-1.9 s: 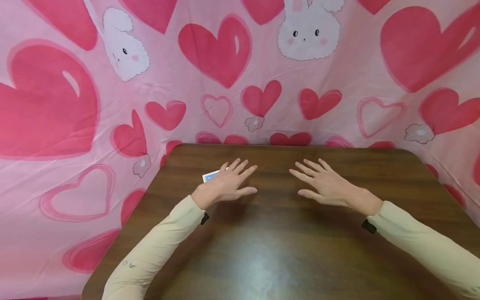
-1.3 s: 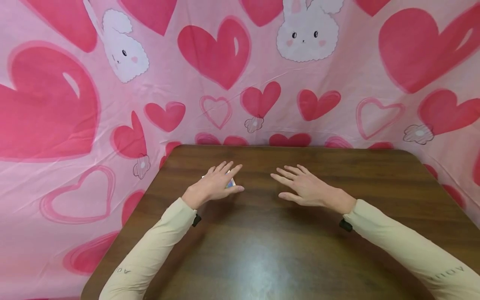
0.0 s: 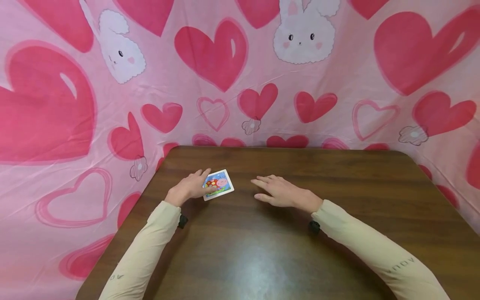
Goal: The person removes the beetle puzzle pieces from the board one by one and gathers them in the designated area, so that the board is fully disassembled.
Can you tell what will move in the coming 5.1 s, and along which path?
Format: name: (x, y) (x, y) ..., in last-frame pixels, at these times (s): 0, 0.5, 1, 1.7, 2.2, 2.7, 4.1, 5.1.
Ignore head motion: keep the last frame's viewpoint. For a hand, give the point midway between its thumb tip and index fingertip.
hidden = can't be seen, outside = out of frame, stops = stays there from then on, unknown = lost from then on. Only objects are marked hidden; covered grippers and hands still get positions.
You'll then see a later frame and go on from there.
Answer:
wooden beetle puzzle board: (217, 184) (217, 185) (217, 184) (221, 189) (222, 192) (225, 192) (237, 192) (253, 189)
blue puzzle piece with red-yellow tab: (207, 179) (207, 179) (207, 179) (211, 183) (213, 185) (216, 186) (230, 184) (246, 182)
blue sky edge puzzle piece: (214, 177) (215, 176) (214, 176) (219, 182) (222, 184) (225, 185) (239, 184) (254, 181)
blue corner puzzle piece with pink patch: (221, 175) (221, 175) (222, 175) (227, 180) (230, 183) (233, 184) (247, 184) (262, 181)
left hand: (212, 179) (207, 183) (204, 186) (209, 190) (212, 192) unknown
right hand: (253, 190) (244, 191) (240, 196) (236, 197) (235, 198) (234, 199) (249, 199) (266, 196)

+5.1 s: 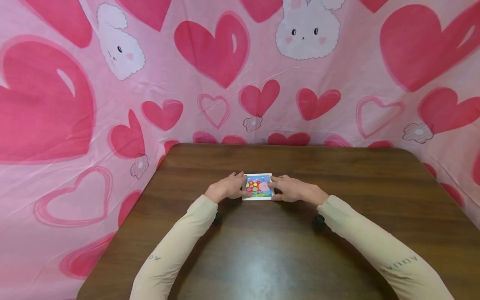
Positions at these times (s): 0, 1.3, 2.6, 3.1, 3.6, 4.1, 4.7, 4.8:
wooden beetle puzzle board: (257, 187) (281, 185) hidden (286, 186) stops
blue puzzle piece with red-yellow tab: (249, 179) (272, 178) hidden (276, 178) stops
blue sky edge puzzle piece: (257, 178) (281, 177) hidden (285, 178) hidden hidden hidden hidden
blue corner puzzle piece with pink patch: (265, 178) (289, 178) hidden hidden hidden hidden hidden hidden
left hand: (249, 186) (272, 185) unknown
right hand: (270, 193) (293, 193) (294, 186) (286, 178) (280, 179) (277, 179) stops

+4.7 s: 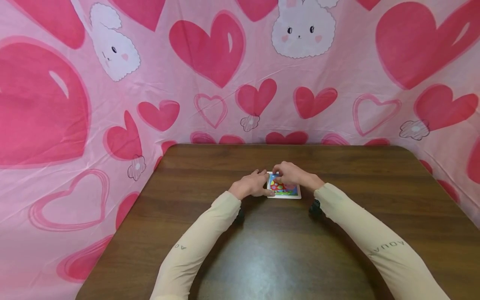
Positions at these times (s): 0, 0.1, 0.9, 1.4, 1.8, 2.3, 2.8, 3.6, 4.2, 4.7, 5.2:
blue puzzle piece with red-yellow tab: (274, 178) (274, 177) (273, 177) (274, 177) (274, 176) (274, 176) (274, 175) (279, 173) (291, 172) (301, 173) (312, 175)
right hand: (274, 179) (274, 179) (274, 179) (274, 178) (274, 178) (274, 177) (273, 179) (278, 175) (291, 172) (302, 173) (314, 176)

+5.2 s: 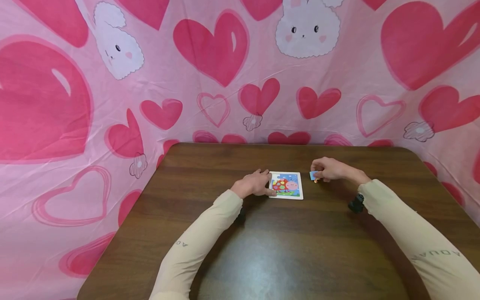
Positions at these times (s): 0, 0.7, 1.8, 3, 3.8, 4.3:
right hand: (316, 176) (319, 177) (300, 171) (288, 180) stops

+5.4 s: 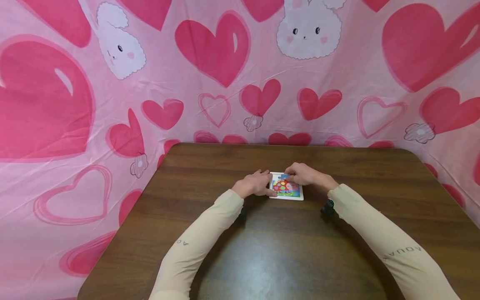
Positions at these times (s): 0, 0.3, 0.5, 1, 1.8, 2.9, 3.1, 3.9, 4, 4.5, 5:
blue sky edge puzzle piece: (285, 177) (285, 176) (287, 176) (295, 175) (313, 174) (331, 177) (332, 179) (334, 181) (334, 181) (334, 181) hidden
right hand: (286, 180) (287, 179) (290, 177) (300, 175) (319, 174) (336, 177) (337, 178) (330, 175) (326, 174) (311, 174) (302, 175)

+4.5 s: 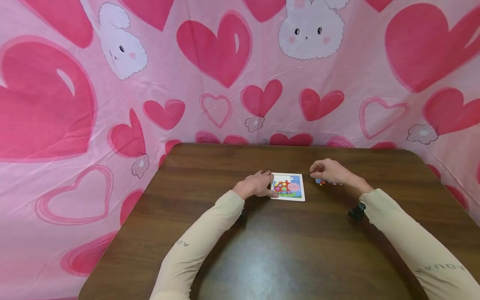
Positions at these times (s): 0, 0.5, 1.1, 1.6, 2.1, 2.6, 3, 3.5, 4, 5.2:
blue corner puzzle piece with pink patch: (295, 179) (295, 179) (295, 179) (295, 179) (295, 179) (295, 178) (295, 177) (300, 176) (312, 173) (338, 176)
right hand: (313, 175) (304, 176) (298, 181) (298, 183) (297, 181) (297, 179) (296, 178) (302, 175) (314, 172) (343, 174)

